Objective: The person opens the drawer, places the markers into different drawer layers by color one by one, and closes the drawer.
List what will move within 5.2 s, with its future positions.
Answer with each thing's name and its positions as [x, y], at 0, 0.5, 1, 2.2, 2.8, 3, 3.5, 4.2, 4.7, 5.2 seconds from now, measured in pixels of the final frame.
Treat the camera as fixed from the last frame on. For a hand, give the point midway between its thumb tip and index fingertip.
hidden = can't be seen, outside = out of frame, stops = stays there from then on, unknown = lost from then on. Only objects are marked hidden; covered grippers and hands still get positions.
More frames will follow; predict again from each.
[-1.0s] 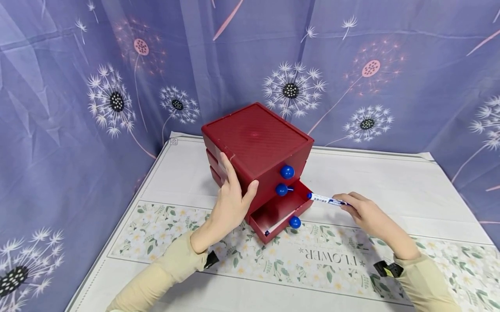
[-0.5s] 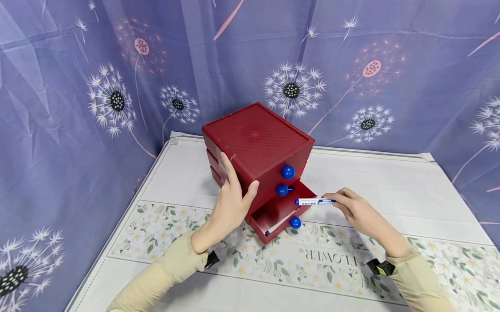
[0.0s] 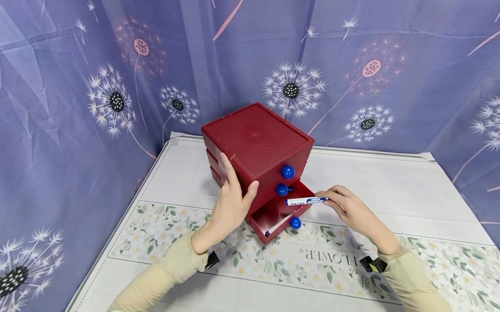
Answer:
white marker with blue cap: [306, 201] [303, 198] [293, 205] [280, 201] stops
right hand: [323, 201] [321, 195] [314, 197] [315, 203] [301, 220] [299, 222] [299, 225] [297, 223] [294, 220] [292, 218]

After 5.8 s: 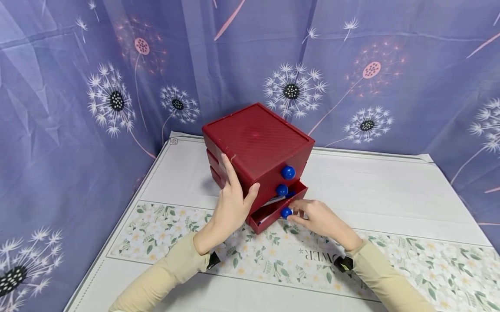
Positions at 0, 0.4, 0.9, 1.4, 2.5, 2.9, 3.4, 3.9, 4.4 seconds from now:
right hand: [290, 215] [289, 214] [289, 214] [288, 213] [284, 209] [284, 209] [286, 207] [298, 202] [310, 201]

